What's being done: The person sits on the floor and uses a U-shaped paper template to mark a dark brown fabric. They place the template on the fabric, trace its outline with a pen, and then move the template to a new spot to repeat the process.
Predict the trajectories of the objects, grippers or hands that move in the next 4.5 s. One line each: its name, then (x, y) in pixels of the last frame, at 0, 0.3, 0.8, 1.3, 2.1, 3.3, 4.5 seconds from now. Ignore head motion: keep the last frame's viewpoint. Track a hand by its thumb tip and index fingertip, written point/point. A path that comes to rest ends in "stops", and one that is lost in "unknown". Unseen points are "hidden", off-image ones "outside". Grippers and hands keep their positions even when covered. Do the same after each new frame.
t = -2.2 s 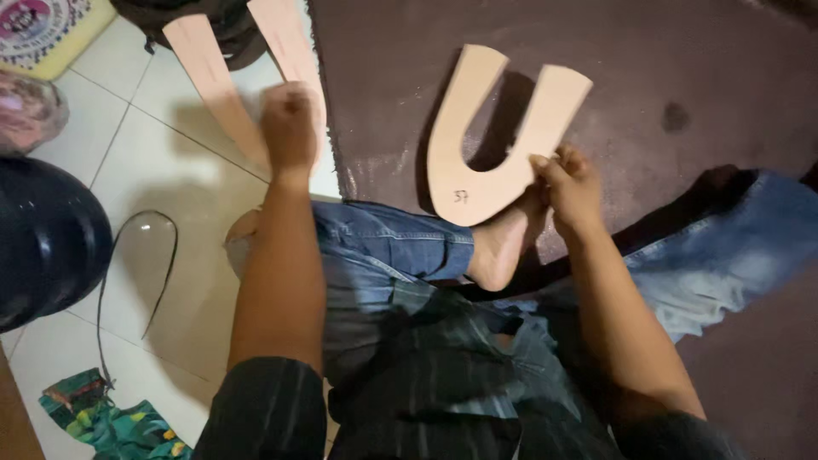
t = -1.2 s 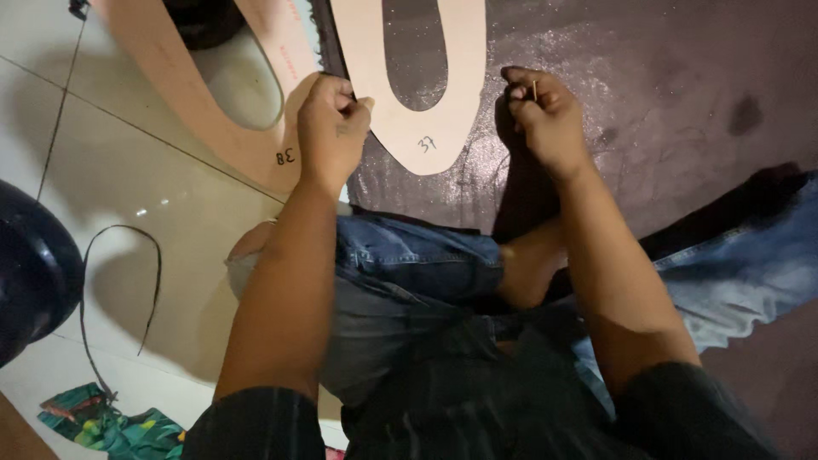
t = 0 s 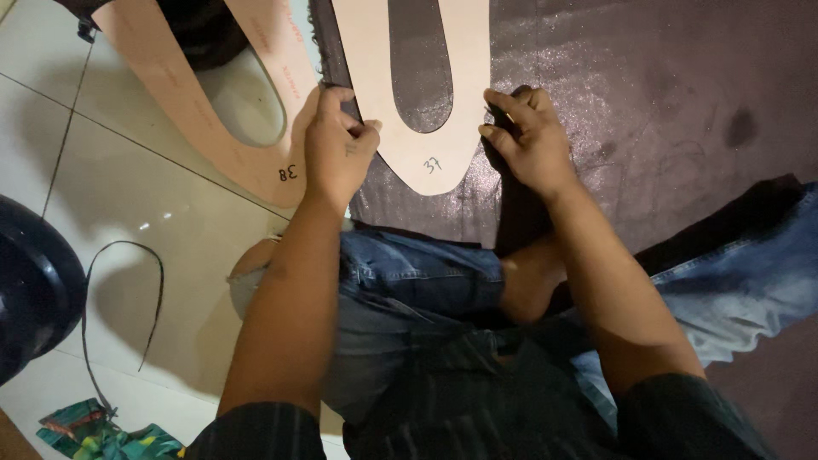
left hand: (374, 124)/(349, 94) (375, 124)/(353, 94) (372, 122)/(353, 92) (370, 121)/(353, 93) (356, 47)/outside (362, 56)/(347, 12) (355, 48)/(337, 8)
right hand: (484, 135)/(490, 94) (485, 133)/(493, 92) (508, 123)/(500, 92) (501, 129)/(491, 98) (483, 138)/(497, 101) (481, 147)/(505, 76) (479, 142)/(491, 64)

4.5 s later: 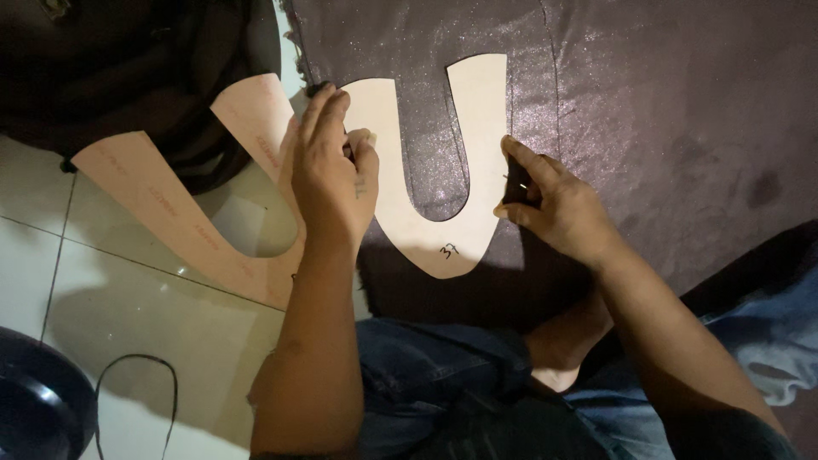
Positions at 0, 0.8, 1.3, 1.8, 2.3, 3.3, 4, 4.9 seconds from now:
U-shaped paper template marked 37: (442, 234) (441, 236) (441, 233) (442, 233) (442, 233) (462, 225) (448, 217) (448, 217)
thin gold pen: (519, 185) (522, 183) (521, 179) (523, 179) (522, 180) (522, 183) hidden (509, 44)
left hand: (362, 137)/(340, 99) (356, 133)/(338, 95) (352, 127)/(336, 88) (352, 122)/(339, 79) (358, 124)/(339, 84) (483, 208)/(479, 129) (483, 190)/(472, 126) (485, 187)/(472, 124)
right hand: (497, 219)/(506, 140) (517, 204)/(513, 143) (502, 197)/(505, 136) (500, 198)/(505, 136) (501, 198)/(506, 139) (499, 197)/(512, 136) (534, 145)/(531, 133) (500, 47)/(499, 43)

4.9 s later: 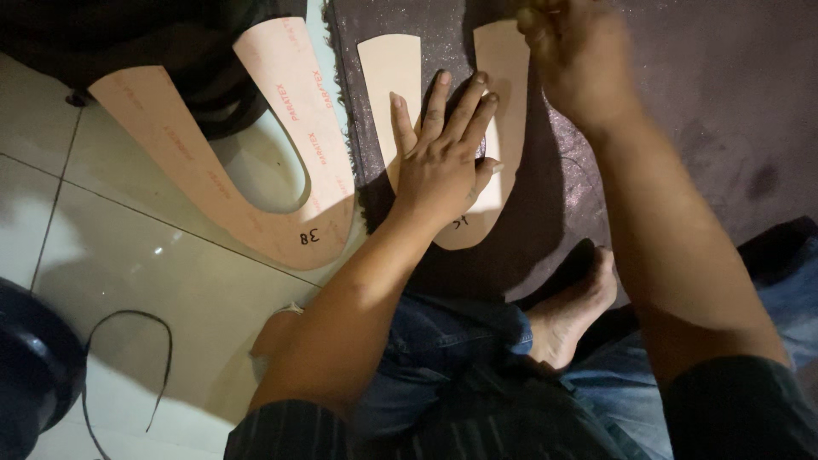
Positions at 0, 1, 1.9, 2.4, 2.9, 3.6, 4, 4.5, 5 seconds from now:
thin gold pen: (537, 18) (529, 23) (551, 22) (544, 60) (541, 108) (531, 139) (517, 178) (513, 172) (481, 218)
left hand: (498, 164)/(491, 99) (500, 164)/(490, 99) (500, 163)/(491, 97) (495, 159)/(490, 89) (490, 155)/(486, 86) (481, 153)/(481, 126) (472, 158)/(475, 145) (454, 191)/(471, 164) (441, 198)/(441, 191)
right hand: (527, 20)/(526, 16) (527, 23)/(521, 19) (573, 30)/(550, 17) (546, 59)/(553, 52) (541, 109)/(546, 94) (527, 146)/(529, 137) (512, 191)/(512, 176) (510, 175)/(511, 161) (481, 220)/(481, 210)

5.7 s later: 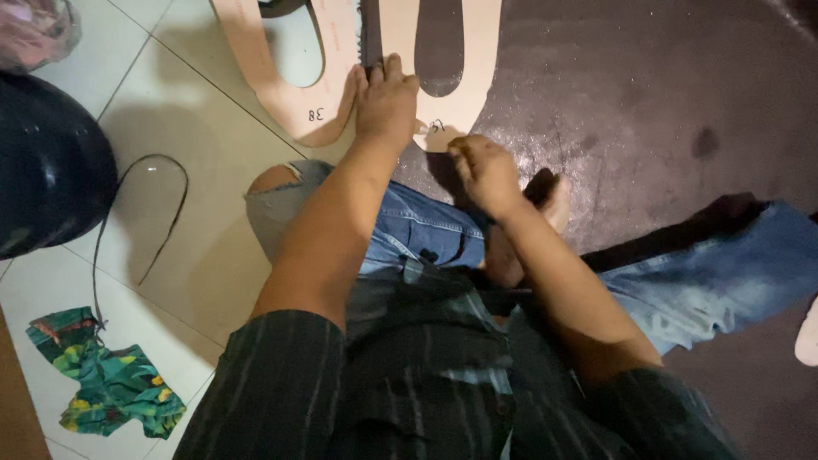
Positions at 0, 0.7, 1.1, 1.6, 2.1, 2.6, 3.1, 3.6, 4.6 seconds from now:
thin gold pen: (456, 149) (420, 126) (411, 111) (441, 72) (404, 66) (398, 16) (396, 19) outside outside
left hand: (423, 124)/(413, 83) (399, 94)/(412, 87) (404, 92)/(413, 89) (447, 101)/(428, 90) (453, 104)/(449, 118) (444, 79)/(428, 71) (436, 94)/(425, 62) (421, 105)/(421, 80) (401, 110)/(408, 51)
right hand: (454, 152)/(455, 146) (422, 136)/(420, 128) (412, 122)/(410, 115) (447, 86)/(438, 74) (400, 88)/(401, 79) (388, 26)/(389, 26) (385, 18)/(387, 15) outside outside

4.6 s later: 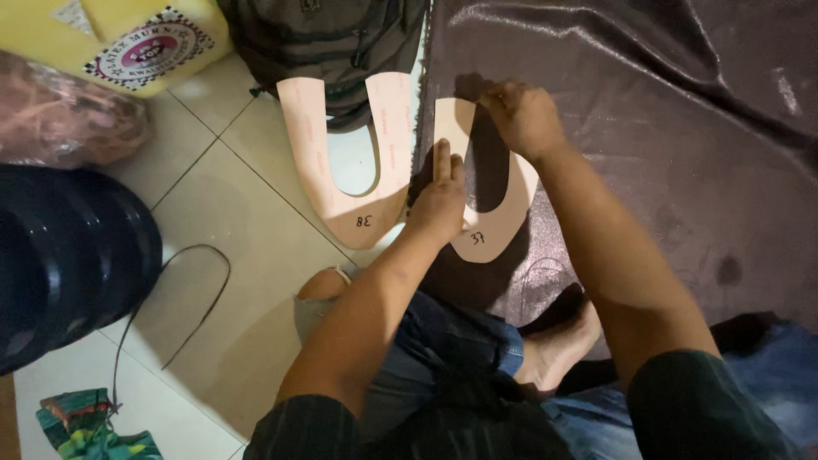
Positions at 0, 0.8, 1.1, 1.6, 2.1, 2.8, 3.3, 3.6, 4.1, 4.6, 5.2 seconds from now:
thin gold pen: (493, 97) (471, 188) (489, 108) (493, 211) (500, 205) (530, 111) (517, 194) (534, 112) (559, 105) (560, 160) (497, 262)
left hand: (441, 213)/(450, 160) (458, 225)/(448, 149) (457, 224)/(447, 148) (453, 220)/(449, 148) (456, 227)/(448, 148) stops
right hand: (483, 95)/(487, 88) (473, 184)/(470, 178) (481, 101)/(484, 90) (489, 214)/(487, 205) (500, 212)/(501, 207) (522, 100)/(525, 94) (513, 200)/(512, 197) (527, 108)/(530, 104) (556, 98)/(552, 103) (550, 160)/(546, 148) (495, 271)/(493, 262)

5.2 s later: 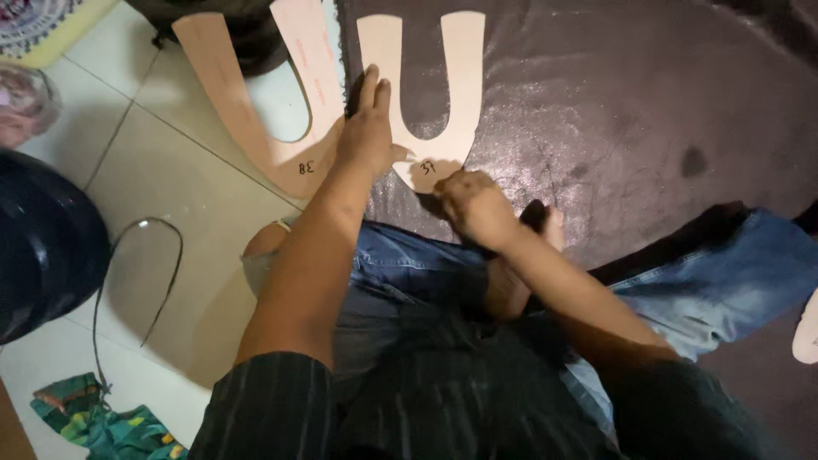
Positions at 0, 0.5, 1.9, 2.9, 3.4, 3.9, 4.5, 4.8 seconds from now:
U-shaped paper template marked 37: (426, 151) (425, 148) (550, 225) (572, 187) (575, 199) (578, 192) (570, 179) (565, 177)
thin gold pen: (446, 190) (462, 176) (601, 228) (580, 226) (572, 226) (570, 223) (563, 202) (564, 217)
left hand: (407, 157)/(382, 82) (409, 137)/(371, 117) (502, 275)/(507, 252) (247, 304)/(211, 315) (266, 316)/(230, 326) (263, 307)/(231, 322) (256, 301)/(216, 315) (255, 295)/(218, 307)
right hand: (446, 200)/(442, 191) (459, 176)/(455, 161) (585, 223)/(586, 214) (626, 228)/(660, 194) (572, 253)/(573, 212) (576, 243)/(584, 200) (553, 232)/(593, 174) (560, 225)/(586, 162)

